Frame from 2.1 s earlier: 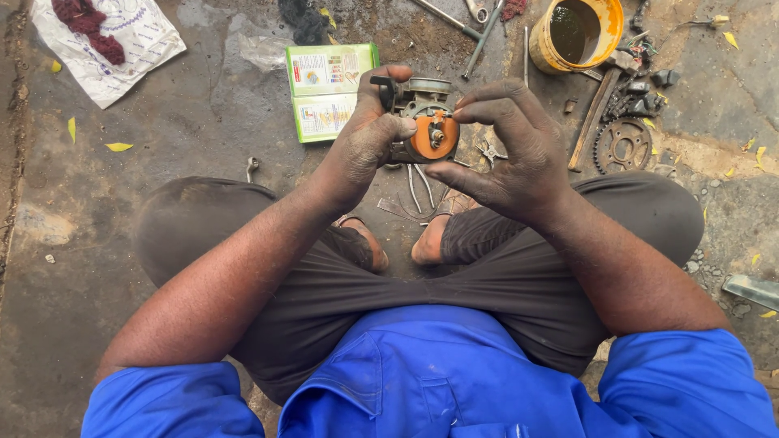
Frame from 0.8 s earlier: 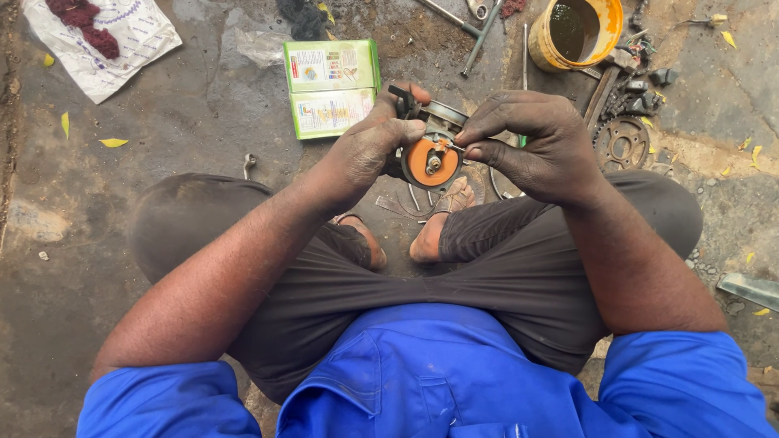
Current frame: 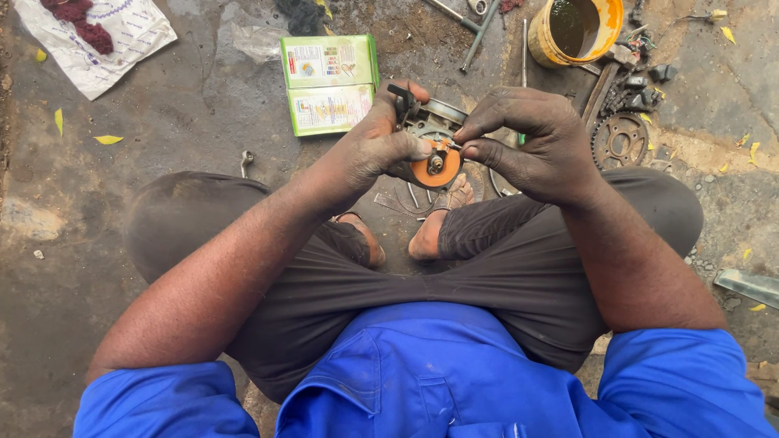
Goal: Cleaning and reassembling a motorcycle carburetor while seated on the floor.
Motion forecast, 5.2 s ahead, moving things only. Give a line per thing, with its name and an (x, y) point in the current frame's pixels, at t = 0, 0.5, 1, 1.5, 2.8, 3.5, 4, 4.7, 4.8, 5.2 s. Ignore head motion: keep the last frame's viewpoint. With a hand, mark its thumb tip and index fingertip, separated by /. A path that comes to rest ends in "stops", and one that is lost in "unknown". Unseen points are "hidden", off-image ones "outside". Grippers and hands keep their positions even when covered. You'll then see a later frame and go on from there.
left hand: (420, 146)/(423, 94) (419, 147)/(424, 94) (411, 129)/(417, 96) (409, 125)/(416, 94) (423, 140)/(407, 94) stops
right hand: (462, 155)/(461, 138) (461, 153)/(460, 136) (457, 151)/(456, 137) (457, 153)/(458, 138) (456, 173)/(442, 157) (456, 177)/(445, 161) (454, 185)/(441, 167) (453, 185)/(444, 169) (455, 178)/(445, 164) (454, 182)/(449, 171)

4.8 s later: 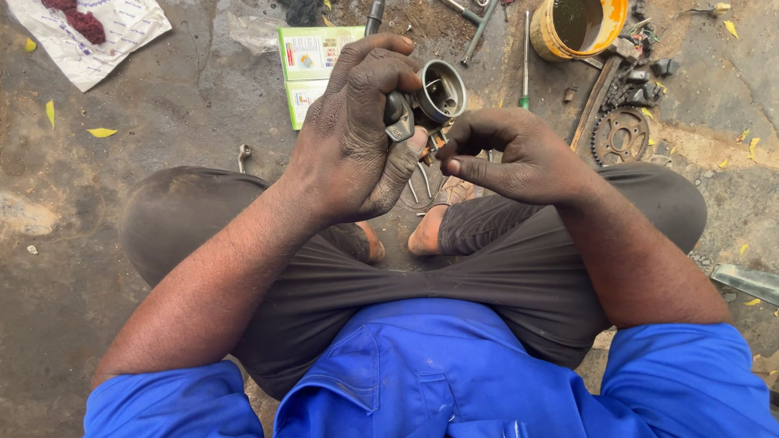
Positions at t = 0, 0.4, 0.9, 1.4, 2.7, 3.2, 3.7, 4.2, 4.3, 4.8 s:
orange carburetor float: (433, 146) (433, 144) (431, 144) (429, 144) (431, 134) stops
left hand: (419, 129)/(405, 83) (418, 129)/(405, 83) (418, 124)/(402, 80) (417, 123)/(402, 75) (396, 86)/(400, 68) (394, 84)/(398, 66) (393, 72)/(401, 67) (396, 75)/(400, 76) stops
right hand: (454, 170)/(443, 155) (452, 175)/(447, 163) (451, 179)/(441, 161) (458, 175)/(446, 157) (440, 163)/(458, 90) (437, 167)/(456, 84) (440, 162)/(460, 80) stops

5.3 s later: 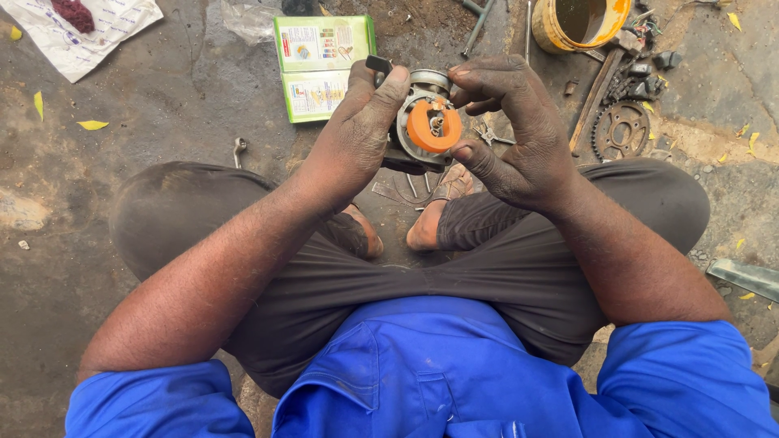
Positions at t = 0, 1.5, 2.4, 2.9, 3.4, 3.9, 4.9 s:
metal carburetor body: (422, 96) (443, 116) (448, 96) (400, 65) (373, 58) (356, 59) hidden
orange carburetor float: (435, 127) (433, 165) (421, 119) (416, 98) (390, 98) (379, 97) hidden
small cream plastic bottle: hidden hidden hidden (415, 131) (422, 110) (428, 94) (431, 126)
left hand: (396, 73)/(401, 74) (439, 127)/(432, 78) (442, 111)/(416, 46) (382, 59)/(403, 44) (341, 53)/(383, 30) (323, 53)/(372, 42) unknown
right hand: (452, 155)/(464, 82) (486, 125)/(457, 113) (435, 129)/(468, 83) (470, 41)/(467, 15) (441, 132)/(440, 123) (442, 85)/(460, 96) (426, 56)/(442, 46)

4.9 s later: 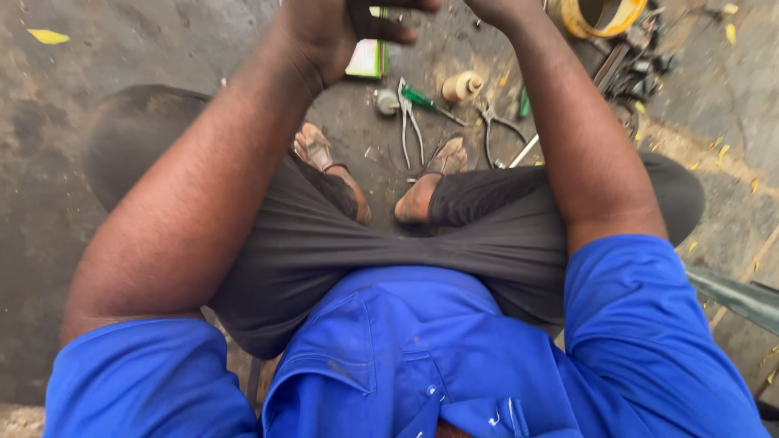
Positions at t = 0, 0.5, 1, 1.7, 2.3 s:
metal carburetor body: hidden hidden (381, 1) outside outside
orange carburetor float: hidden hidden outside outside (433, 25)
short green-handled screwdriver: (421, 100) (421, 100) (405, 86) (413, 36) hidden
right hand: (444, 8)/(460, 1) (423, 89)/(415, 76) (420, 100)/(419, 90) (413, 88)/(404, 55) (465, 2)/outside

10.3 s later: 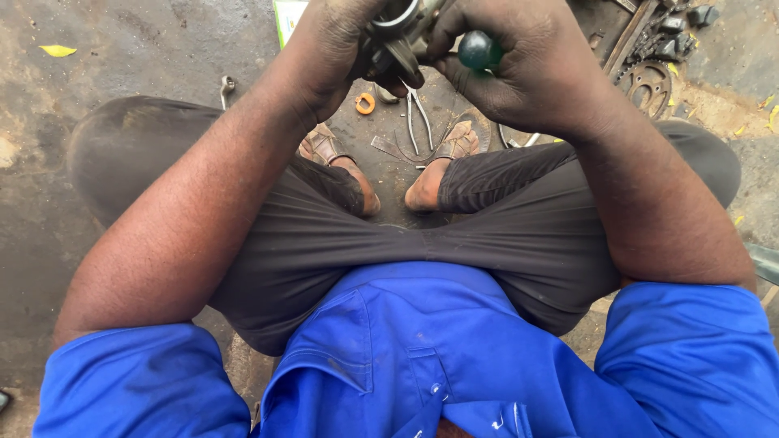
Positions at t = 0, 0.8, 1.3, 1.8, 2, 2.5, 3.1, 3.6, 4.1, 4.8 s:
metal carburetor body: (397, 36) (397, 38) (398, 38) (394, 33) (394, 35) (383, 27) (389, 30) (388, 25) (399, 44) (402, 63)
short green-handled screwdriver: (478, 50) (477, 49) (482, 52) (499, 44) (490, 43) (485, 27) (496, 31) (525, 15) (519, 51) (525, 63)
small brass screw with spring: hidden hidden hidden (436, 45) (431, 47) (427, 23) (431, 30) (447, 36) (445, 81) (457, 94)
left hand: outside/(417, 17) outside/(415, 17) outside/(418, 21) outside/(415, 13) outside/(418, 13) outside outside/(401, 3) outside outside/(438, 6) outside/(427, 35)
right hand: (446, 63)/(448, 55) (441, 63)/(452, 48) (447, 59)/(450, 50) (456, 55)/(462, 47) (447, 54)/(452, 46) (448, 34)/(446, 19) (441, 34)/(446, 26) (460, 39)/(458, 29) (458, 85)/(455, 70) (466, 102)/(469, 84)

